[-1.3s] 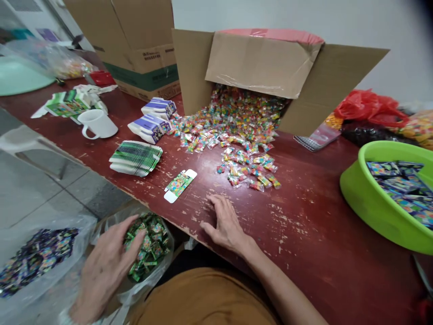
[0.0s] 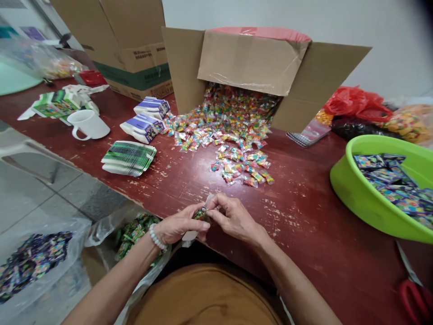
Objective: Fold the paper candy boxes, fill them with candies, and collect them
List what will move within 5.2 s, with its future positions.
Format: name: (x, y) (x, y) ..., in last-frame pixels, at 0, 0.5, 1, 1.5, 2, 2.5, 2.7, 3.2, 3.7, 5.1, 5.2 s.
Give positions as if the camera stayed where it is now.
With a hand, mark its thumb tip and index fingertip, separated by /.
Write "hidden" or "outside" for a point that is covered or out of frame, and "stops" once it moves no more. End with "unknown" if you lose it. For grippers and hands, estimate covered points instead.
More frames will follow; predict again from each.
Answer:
green paper candy box: (200, 216) (199, 210) (207, 203) (209, 222) (203, 229) (201, 226) (199, 227) (206, 223) (203, 227) (207, 219) (205, 215)
left hand: (211, 228)/(215, 224) (220, 218)/(215, 220) (214, 211)/(200, 189) (204, 207)/(209, 198) (204, 210)/(209, 205) (201, 209)/(195, 193) (199, 202)/(215, 208) (205, 201)/(221, 207) (204, 200)/(216, 197) (214, 211)/(214, 203) (210, 209)/(205, 202)
right hand: (209, 212)/(209, 214) (211, 207)/(210, 189) (216, 198)/(218, 183) (213, 198)/(212, 202) (211, 206)/(215, 211) (210, 205)/(209, 206) (210, 209)/(204, 208) (210, 202)/(213, 204) (212, 206)/(214, 209) (222, 193)/(220, 193) (225, 186)/(224, 180)

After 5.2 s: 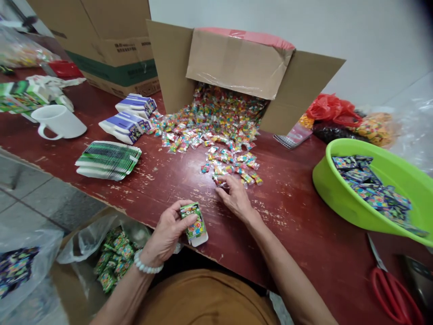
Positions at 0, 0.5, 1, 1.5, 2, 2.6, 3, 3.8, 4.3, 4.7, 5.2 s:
green paper candy box: (194, 222) (178, 226) (191, 224) (197, 225) (194, 231) (190, 241) (187, 238) (185, 231) (160, 250) hidden hidden
colorful wrapped candy: (220, 181) (219, 183) (212, 205) (200, 212) hidden hidden hidden hidden hidden hidden hidden
left hand: (200, 215)/(194, 207) (180, 222)/(173, 221) (194, 230)/(183, 220) (203, 227)/(205, 210) (197, 211)/(203, 214) (191, 207)/(207, 214) (191, 211)/(199, 210) (186, 205)/(194, 205) (155, 225)/(167, 219) (96, 198)/(79, 183) (126, 165)/(98, 148)
right hand: (215, 189)/(214, 183) (223, 183)/(220, 184) (217, 196)/(212, 197) (218, 192)/(216, 183) (204, 213)/(199, 215) (199, 224)/(192, 224) (196, 226)/(190, 225) (182, 256)/(184, 211) (166, 271)/(164, 223) (182, 238)/(176, 226) (183, 234)/(175, 229)

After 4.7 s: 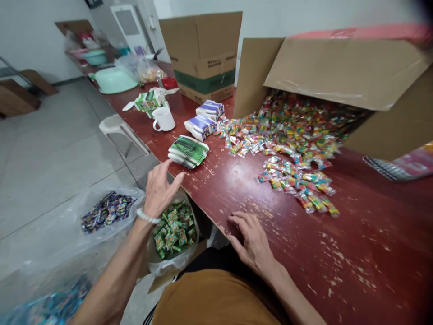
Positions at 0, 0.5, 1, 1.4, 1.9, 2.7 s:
stack of flat green boxes: (188, 152) (191, 147) (187, 151) (199, 154) (206, 152) (206, 150)
white paper band: hidden hidden hidden (195, 148) (202, 144) (206, 142)
left hand: (182, 174)/(173, 160) (200, 154)/(185, 137) (178, 139)/(164, 140) (193, 149)/(189, 146) (207, 170)/(203, 146) (206, 154)/(203, 142)
right hand: (233, 232)/(231, 219) (235, 229)/(229, 221) (199, 178)/(200, 170) (203, 162)/(205, 160) (206, 161)/(206, 159) (205, 163)/(209, 156)

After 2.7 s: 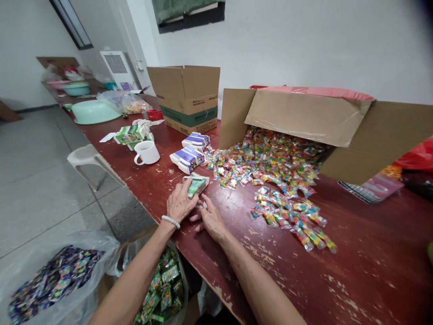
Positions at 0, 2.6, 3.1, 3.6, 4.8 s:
stack of flat green boxes: (196, 187) hidden (215, 207) (212, 208) (214, 217)

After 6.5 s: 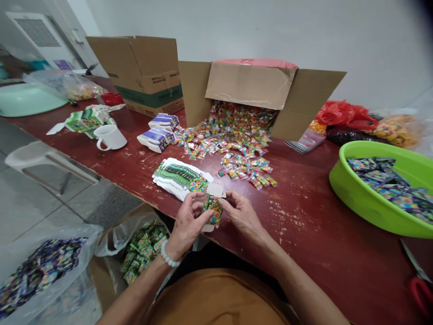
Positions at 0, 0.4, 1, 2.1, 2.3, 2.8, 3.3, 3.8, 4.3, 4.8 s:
green paper candy box: (212, 210) (213, 220) (210, 228) (212, 214) (206, 217) (202, 221) (214, 218) (216, 227) stops
colorful wrapped candy: hidden hidden hidden (257, 179) (255, 183) (246, 194) (228, 210) (223, 209) (229, 205) (228, 207)
left hand: (216, 211)/(206, 195) (216, 208)/(211, 199) (210, 202)/(221, 206) (221, 207)/(214, 200) (211, 211)/(206, 198) (207, 220)/(199, 219) (222, 225)/(225, 213) (221, 231)/(225, 216) (221, 232)/(225, 215) (225, 233)/(225, 214)
right hand: (218, 199)/(218, 197) (218, 200)/(218, 203) (217, 205)/(215, 207) (258, 183)/(255, 175) (254, 189)/(253, 182) (244, 195)/(249, 193) (232, 208)/(228, 208) (226, 201)/(227, 202) (233, 197)/(236, 197) (233, 197)/(236, 197)

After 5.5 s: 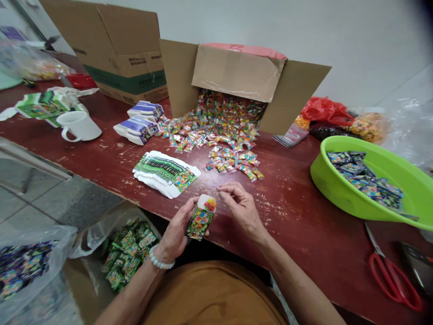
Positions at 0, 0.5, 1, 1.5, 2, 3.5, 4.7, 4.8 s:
left hand: (196, 200)/(207, 199) (201, 199)/(207, 198) (200, 205)/(204, 201) (197, 199)/(205, 201) (194, 197)/(208, 194) (173, 192)/(166, 181) (198, 222)/(213, 227) (198, 228)/(215, 221)
right hand: (220, 194)/(217, 196) (208, 207)/(207, 198) (203, 210)/(212, 189) (203, 206)/(205, 203) (200, 206)/(202, 209) (191, 228)/(186, 217) (199, 187)/(198, 187) (200, 188)/(199, 188)

